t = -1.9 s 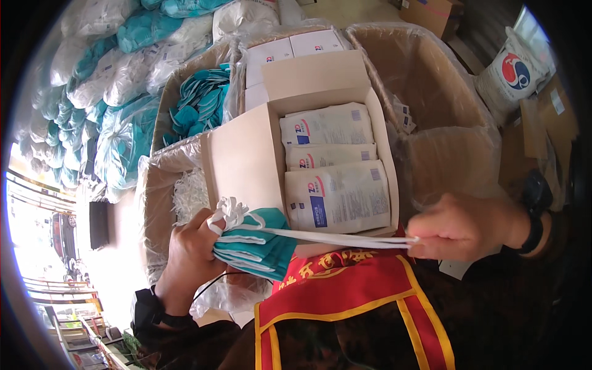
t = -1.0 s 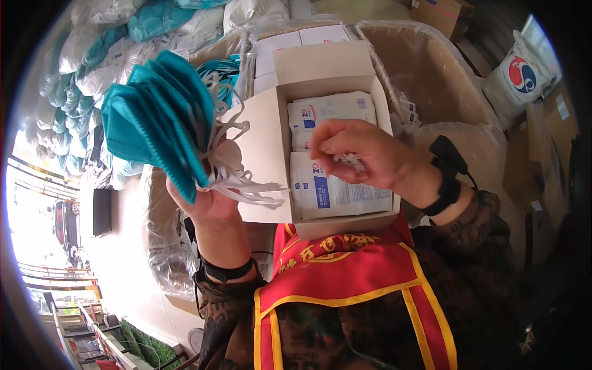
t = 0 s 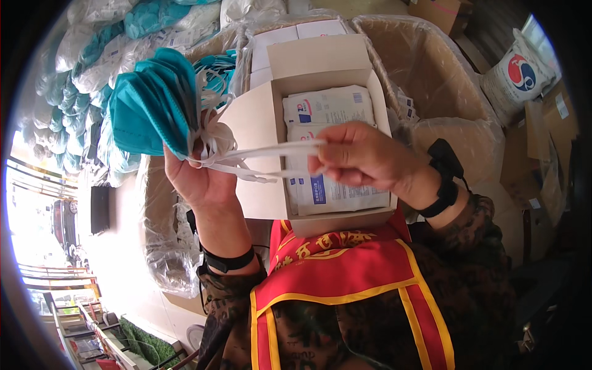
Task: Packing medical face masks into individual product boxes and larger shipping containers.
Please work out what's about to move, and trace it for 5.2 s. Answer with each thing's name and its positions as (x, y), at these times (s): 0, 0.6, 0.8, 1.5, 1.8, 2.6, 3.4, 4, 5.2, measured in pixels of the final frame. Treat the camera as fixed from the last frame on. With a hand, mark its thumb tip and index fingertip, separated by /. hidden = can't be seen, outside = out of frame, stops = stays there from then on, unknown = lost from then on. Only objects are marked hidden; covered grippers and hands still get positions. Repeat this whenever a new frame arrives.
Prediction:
stack of teal face masks: (155, 104) (180, 108) (189, 100) (219, 90) (315, 224) (220, 137) (318, 184) (391, 128) (334, 122)
left hand: (167, 130)/(186, 118) (186, 118)/(210, 101) (195, 111)/(220, 98) (217, 107)/(239, 90) (299, 213)/(300, 173) (221, 145)/(203, 128) (311, 188)/(302, 150) (281, 167)/(279, 155) (299, 150)/(304, 130)
right hand: (319, 150)/(314, 170) (306, 138)/(303, 143) (295, 176)/(294, 172) (349, 115)/(350, 152) (345, 169)/(343, 185) (474, 209)/(470, 210) (364, 194)/(350, 117) (413, 141)/(413, 96) (336, 192)/(335, 182)

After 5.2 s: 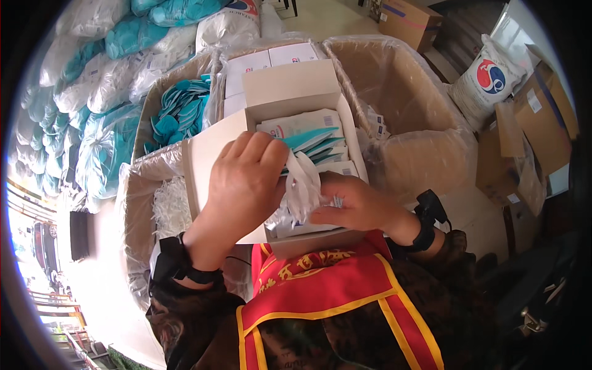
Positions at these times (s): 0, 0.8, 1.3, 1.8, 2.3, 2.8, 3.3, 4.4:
stack of teal face masks: (307, 148) (321, 251) (271, 288) (255, 163) (332, 203) (231, 237) (264, 153) (229, 250)
left hand: (275, 176)/(279, 157) (293, 276)/(299, 265) (243, 314)/(242, 302) (237, 208)/(232, 192) (311, 242)/(310, 219) (217, 265)/(209, 254) (245, 193)/(244, 175) (222, 274)/(221, 260)
right hand: (313, 214)/(311, 204) (370, 328)/(359, 325) (458, 308)/(425, 307) (309, 199)/(296, 184) (307, 301)/(310, 289) (439, 278)/(423, 258) (282, 230)/(271, 219) (428, 273)/(416, 253)

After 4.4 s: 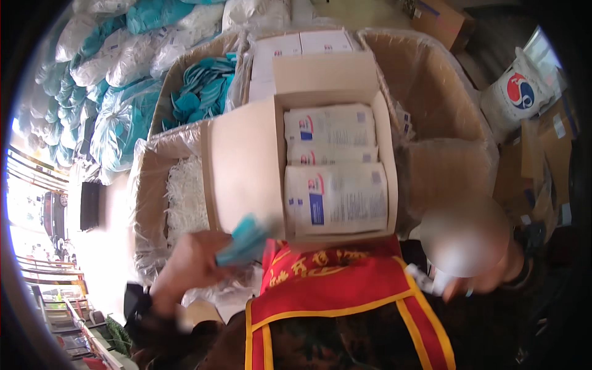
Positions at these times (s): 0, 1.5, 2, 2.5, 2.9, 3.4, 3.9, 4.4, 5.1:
stack of teal face masks: (244, 242) (312, 165) (319, 203) (324, 276) (220, 240) (279, 128) (301, 171) (319, 271) (169, 76)
bundle of white elastic straps: hidden (330, 225) (362, 217) (383, 272) (457, 206) (346, 139) (364, 180) (376, 263) (399, 178)
left hand: (235, 266)/(235, 252) (281, 184)/(289, 171) (308, 233)/(308, 201) (296, 303)/(297, 293) (210, 266)/(203, 253) (239, 169)/(246, 163) (293, 205)/(289, 178) (287, 307)/(299, 287) (158, 97)/(159, 100)
right hand: (447, 296)/(439, 274) (365, 174)/(329, 196) (358, 265)/(345, 243) (394, 285)/(395, 277) (463, 220)/(458, 205) (354, 148)/(324, 134) (348, 222)/(341, 193) (390, 279)/(386, 272) (388, 206)/(387, 179)

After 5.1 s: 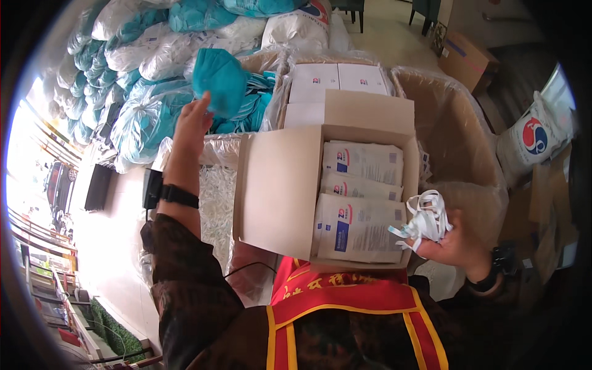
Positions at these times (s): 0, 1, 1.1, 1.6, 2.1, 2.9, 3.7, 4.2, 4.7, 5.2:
bundle of white elastic straps: (426, 220) (234, 196) (172, 189) hidden hidden hidden hidden hidden hidden hidden
white printed mask packets: (357, 229) (357, 229) (357, 229) (360, 232) (357, 238) (365, 241) (344, 196) (369, 242) (370, 236) (366, 249)
left hand: (206, 100)/(204, 102) (228, 205)/(215, 179) (173, 198)/(151, 179) (274, 205)/(269, 188) (326, 231)/(320, 206) (334, 220)/(331, 217) (274, 168)/(275, 175) (336, 217)/(334, 212) (328, 199)/(327, 205) (284, 172)/(285, 171)
right hand: (413, 244)/(415, 220) (328, 264)/(313, 238) (346, 253)/(332, 235) (354, 215)/(356, 203) (356, 231)/(358, 221) (357, 228)/(365, 220) (351, 342)/(347, 339) (356, 224)/(361, 208) (354, 232)/(357, 229) (388, 238)/(402, 234)

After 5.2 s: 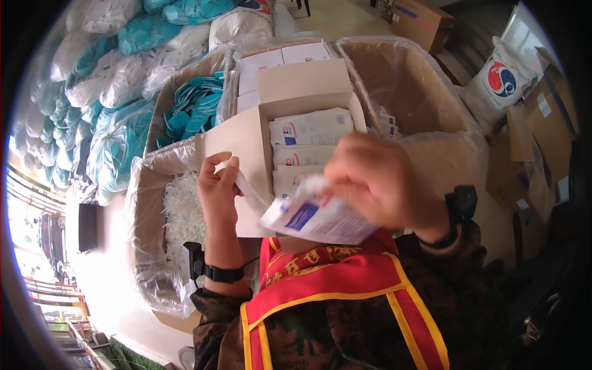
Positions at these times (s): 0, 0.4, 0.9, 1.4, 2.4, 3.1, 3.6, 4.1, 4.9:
white printed mask packets: (319, 211) (328, 201) (332, 209) (328, 206) (322, 197) (323, 217) (325, 218) (329, 222) (313, 218)
left hand: (231, 159)/(233, 158) (273, 189)/(272, 182) (287, 215)/(289, 211) (284, 221)/(280, 222) (251, 183)/(249, 172) (298, 215)/(303, 194) (302, 224)/(309, 200) (303, 212)/(310, 200) (278, 229)/(281, 200)
right hand: (326, 191)/(338, 182) (316, 173)/(325, 165) (295, 172)/(310, 166) (284, 171)/(301, 165) (299, 159)/(312, 153) (310, 187)/(311, 180) (307, 183)/(313, 174) (307, 190)/(314, 182) (320, 207)/(322, 192)

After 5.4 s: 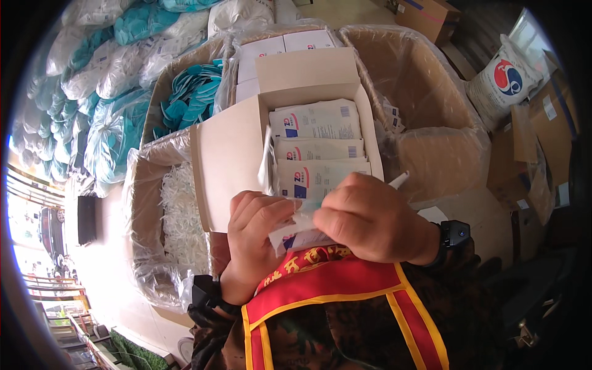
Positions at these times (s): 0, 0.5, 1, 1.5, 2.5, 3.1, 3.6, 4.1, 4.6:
white printed mask packets: (305, 229) (315, 208) (303, 231) (298, 231) (432, 87) hidden hidden hidden hidden
teal folded masks with white straps: hidden (321, 210) (313, 218) (300, 222) (239, 141) (297, 152) (281, 176) (174, 253) (215, 250)
left hand: (301, 226)/(294, 208) (294, 229)/(280, 195) (279, 248)/(266, 209) (286, 219)/(275, 200) (211, 172)/(199, 165) (249, 173)/(243, 168) (206, 171)/(243, 163) (109, 209)/(132, 232) (183, 192)/(194, 200)
right hand: (328, 236)/(322, 224) (367, 191)/(366, 178) (365, 205)/(362, 197) (361, 221)/(356, 211) (460, 107)/(458, 106) (359, 135)/(358, 113) (332, 175)/(344, 168) (312, 170)/(311, 153) (315, 187)/(316, 172)

